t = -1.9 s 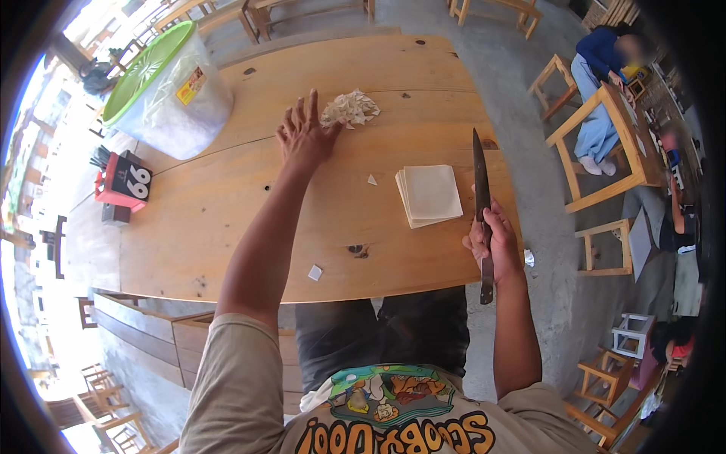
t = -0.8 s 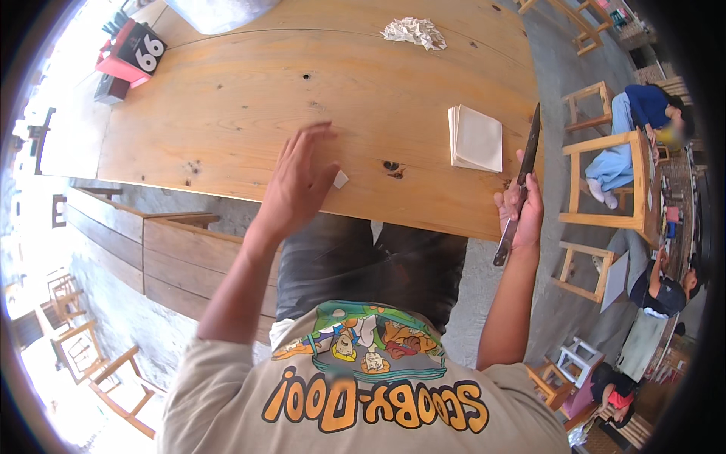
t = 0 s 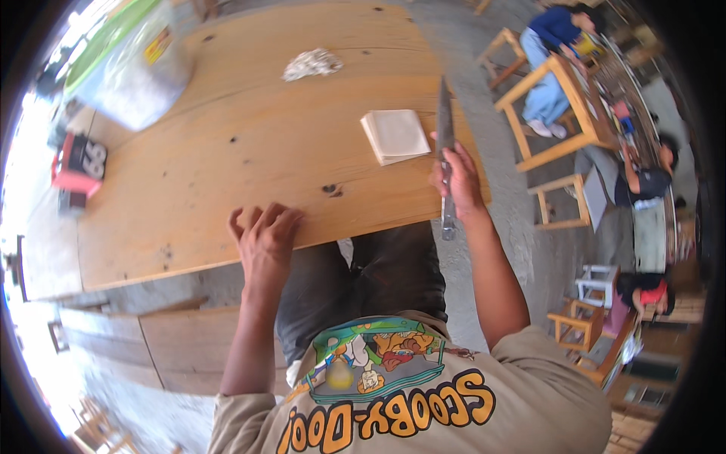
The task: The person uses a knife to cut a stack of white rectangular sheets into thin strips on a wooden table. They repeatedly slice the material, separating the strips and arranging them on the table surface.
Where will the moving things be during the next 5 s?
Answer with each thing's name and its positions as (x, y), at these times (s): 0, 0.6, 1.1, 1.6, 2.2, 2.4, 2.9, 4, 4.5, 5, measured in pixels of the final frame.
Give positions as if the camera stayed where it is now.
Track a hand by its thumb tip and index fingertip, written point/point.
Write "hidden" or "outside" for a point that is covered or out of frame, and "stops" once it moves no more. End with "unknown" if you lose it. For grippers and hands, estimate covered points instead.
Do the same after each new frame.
kitchen knife: (446, 157) (403, 205) (322, 214) (318, 215) stops
right hand: (446, 147)/(430, 135) (403, 208)/(402, 158) (349, 258)/(332, 208) (351, 264)/(332, 214) (349, 268)/(329, 217) (354, 268)/(330, 214) (346, 274)/(327, 219) (344, 266)/(328, 216) (346, 269)/(326, 217) (345, 273)/(325, 218)

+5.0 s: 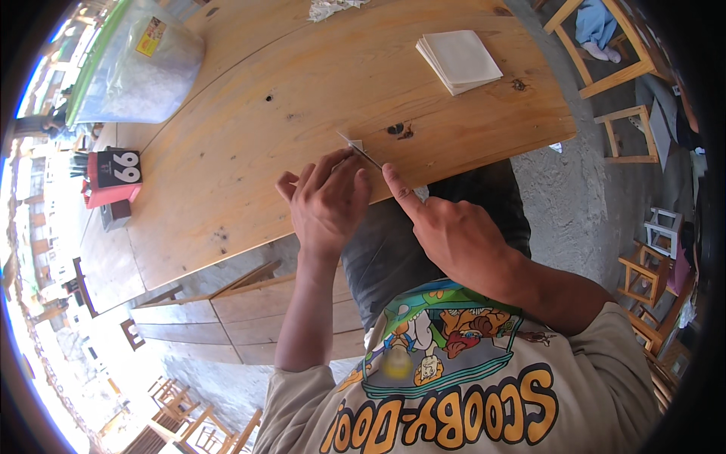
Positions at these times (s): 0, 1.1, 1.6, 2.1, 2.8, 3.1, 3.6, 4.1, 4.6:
kitchen knife: (381, 168) (378, 163) (368, 148) (479, 112) (529, 89) (526, 83) (517, 83) (518, 82) (524, 83)
small white square piece: (354, 146) (353, 145) (356, 142) (358, 139) (358, 51) hidden hidden hidden hidden
white rectangular sheet: (462, 58) (462, 58) (462, 58) (462, 58) (462, 58) (462, 58) (462, 58) (462, 59) (355, 76)
left hand: (359, 171)/(357, 162) (358, 169)/(356, 159) (354, 163)/(353, 153) (349, 152)/(335, 117) (362, 52)/(303, 12) (339, 4)/outside (414, 58)/(386, 11) (419, 51)/(414, 42) (325, 116)/(329, 107)
right hand: (426, 226)/(396, 165) (428, 222)/(392, 161) (417, 189)/(382, 139) (476, 106)/(448, 67) (529, 72)/(510, 52) (529, 72)/(507, 51) (521, 71)/(498, 48) (519, 67)/(497, 43) (521, 67)/(500, 43)

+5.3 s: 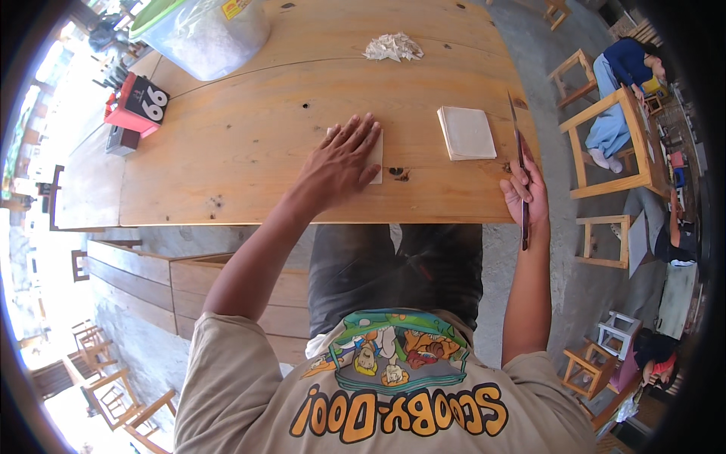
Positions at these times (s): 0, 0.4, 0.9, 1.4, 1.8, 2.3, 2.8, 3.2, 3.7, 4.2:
kitchen knife: (522, 168) (512, 162) (379, 169) (371, 171) (371, 170) (379, 171) (393, 175) (409, 180) (431, 187) (405, 182)
white rectangular sheet: (365, 157) (359, 168) (355, 184) (355, 184) (355, 184) (355, 184) (355, 184) (355, 184) (352, 189) (350, 193)
left hand: (376, 163)/(373, 123) (377, 188)/(387, 174) (360, 204)/(368, 180) (360, 208)/(368, 181) (358, 212)/(369, 180) (359, 211)/(367, 182) (359, 209)/(366, 183) (358, 208)/(366, 183) (356, 207)/(363, 183) (355, 212)/(352, 190)
right hand: (527, 157)/(517, 134) (513, 156)/(507, 127) (431, 185)/(383, 162) (426, 186)/(375, 165) (428, 186)/(376, 164) (438, 187)/(385, 164) (451, 192)/(399, 170) (468, 195)/(417, 176) (481, 203)/(437, 181) (456, 203)/(412, 174)

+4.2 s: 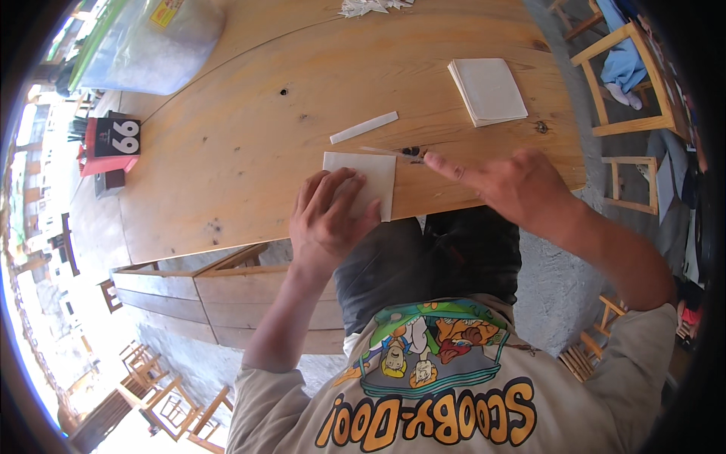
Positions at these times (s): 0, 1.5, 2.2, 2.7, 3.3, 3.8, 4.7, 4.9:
kitchen knife: (422, 160) (394, 170) (423, 173) (447, 176) (440, 190) (441, 180) (430, 134) (431, 151)
thin white strip: hidden hidden hidden hidden (362, 166) (360, 165) (371, 113) (372, 104)
left hand: (370, 203)/(361, 179) (369, 201)/(350, 179) (366, 201)/(347, 179) (365, 202)/(344, 179) (366, 210)/(350, 190) (367, 209)/(351, 188) (381, 216)/(354, 185) (388, 195)/(356, 168)
right hand: (486, 176)/(430, 151) (470, 190)/(411, 161) (495, 193)/(437, 168) (512, 190)/(456, 170) (496, 208)/(447, 189) (507, 189)/(449, 175) (478, 156)/(427, 122) (482, 169)/(430, 136)

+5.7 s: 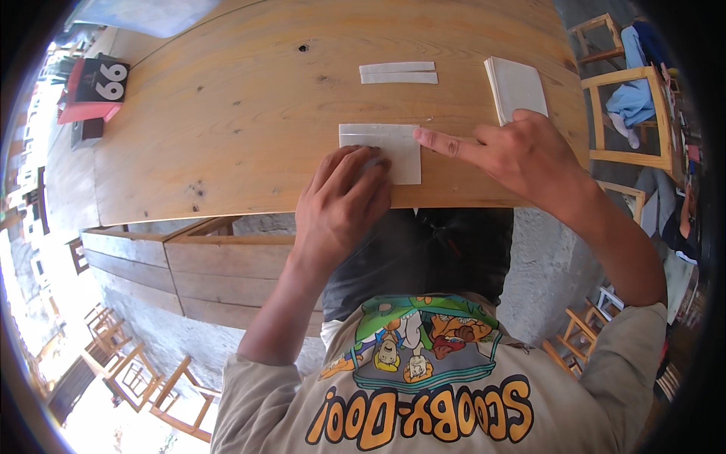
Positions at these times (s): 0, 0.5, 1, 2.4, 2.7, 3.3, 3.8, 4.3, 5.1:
kitchen knife: (412, 137) (411, 140) (411, 139) (419, 138) (421, 139) (423, 136) (422, 131) (403, 124) (517, 144)
left hand: (381, 183)/(383, 166) (356, 164)/(330, 96) (356, 162)/(336, 93) (354, 161)/(332, 94) (355, 161)/(333, 93) (359, 156)/(338, 85) (362, 154)/(337, 83) (358, 148)/(338, 81) (381, 152)/(381, 132)
right hand: (482, 142)/(415, 133) (485, 145)/(418, 135) (479, 146)/(416, 135) (482, 145)/(420, 135) (480, 146)/(421, 137) (477, 144)/(424, 134) (488, 137)/(424, 128) (492, 116)/(408, 118) (523, 152)/(518, 104)

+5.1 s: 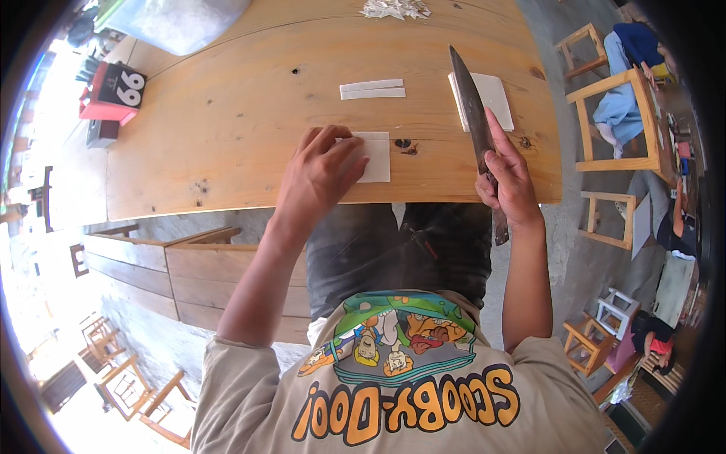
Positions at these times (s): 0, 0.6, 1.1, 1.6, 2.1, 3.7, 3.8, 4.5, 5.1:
kitchen knife: (482, 145) (491, 141) (486, 143) (388, 159) (383, 151) (373, 146) (374, 146) (373, 146) (380, 150)
thin white strip: (362, 135) (378, 105) stops
left hand: (360, 159)/(359, 141) (379, 148)/(372, 111) (371, 189)/(372, 168) (374, 194)/(376, 174) (382, 198)/(377, 177) (369, 185)/(360, 163) (363, 181)/(353, 158) (336, 167)/(337, 143) (334, 165)/(335, 147)
right hand: (487, 151)/(483, 111) (496, 144)/(479, 105) (485, 146)/(473, 103) (453, 164)/(395, 152) (457, 159)/(391, 147) (448, 156)/(382, 143) (448, 155)/(383, 143) (459, 148)/(388, 141) (461, 152)/(388, 145)

